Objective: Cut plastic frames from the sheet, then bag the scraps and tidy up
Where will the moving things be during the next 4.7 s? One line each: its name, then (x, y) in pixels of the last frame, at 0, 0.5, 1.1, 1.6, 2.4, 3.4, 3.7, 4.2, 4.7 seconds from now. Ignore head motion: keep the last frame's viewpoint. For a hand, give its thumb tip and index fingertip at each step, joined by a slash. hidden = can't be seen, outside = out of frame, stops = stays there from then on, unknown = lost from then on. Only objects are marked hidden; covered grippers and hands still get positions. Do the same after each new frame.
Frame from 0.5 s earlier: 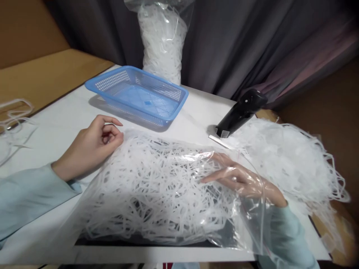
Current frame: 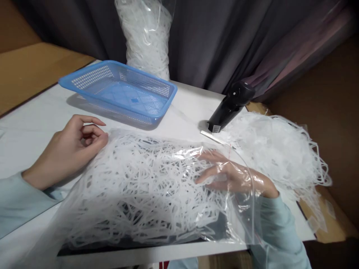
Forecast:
clear zip bag of white plastic scraps: (147, 190) (153, 192) (154, 198) (153, 201) (151, 196) (152, 199) (151, 199) (149, 200) (146, 198)
left hand: (110, 137)/(102, 127) (110, 141)/(110, 126) (124, 204)/(144, 149) (128, 206)/(145, 151) (118, 148)/(119, 130) (124, 154)/(127, 139) (124, 154)/(126, 139) (125, 154)/(122, 157) (125, 148)/(117, 157)
right hand: (211, 188)/(199, 183) (197, 174)/(196, 171) (184, 182)/(174, 183) (167, 195)/(148, 185) (177, 184)/(181, 191) (172, 185)/(152, 171) (169, 188)/(157, 180) (169, 181)/(162, 165) unknown

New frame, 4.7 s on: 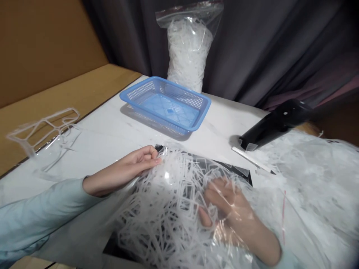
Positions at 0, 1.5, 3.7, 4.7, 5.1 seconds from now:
clear zip bag of white plastic scraps: (181, 214) (185, 215) (201, 215) (200, 215) (201, 222)
left hand: (165, 157)/(155, 164) (158, 153)/(146, 155) unknown

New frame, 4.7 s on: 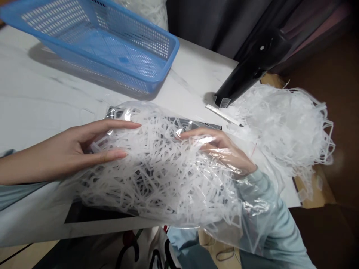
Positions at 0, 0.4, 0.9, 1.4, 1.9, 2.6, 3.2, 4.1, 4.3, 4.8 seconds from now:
clear zip bag of white plastic scraps: (167, 170) (168, 176) (168, 176) (167, 182) (164, 183) (156, 177) (154, 177) (154, 177) (157, 177) (158, 177)
left hand: (125, 152)/(128, 129) (125, 153)/(134, 129) (129, 151)/(140, 128) (126, 151)/(139, 125) (126, 135)/(143, 118) (109, 121)/(114, 93) (108, 120)/(110, 84) (106, 116)/(113, 88) (117, 133)/(123, 99) (122, 133)/(134, 112)
right hand: (197, 147)/(179, 136) (205, 161)/(184, 169) (207, 164)/(201, 180) unknown

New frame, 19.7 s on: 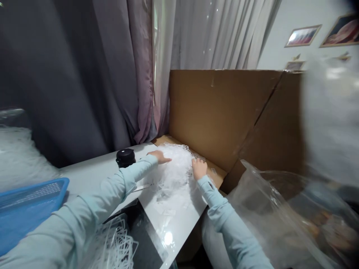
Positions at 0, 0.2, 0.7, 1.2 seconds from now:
left hand: (170, 156)/(165, 154) (170, 156)/(167, 153) (170, 168)/(165, 173) (172, 161)/(171, 161)
right hand: (190, 167)/(193, 164) (195, 167)/(198, 165) (189, 174)/(191, 164) (173, 182)/(174, 177)

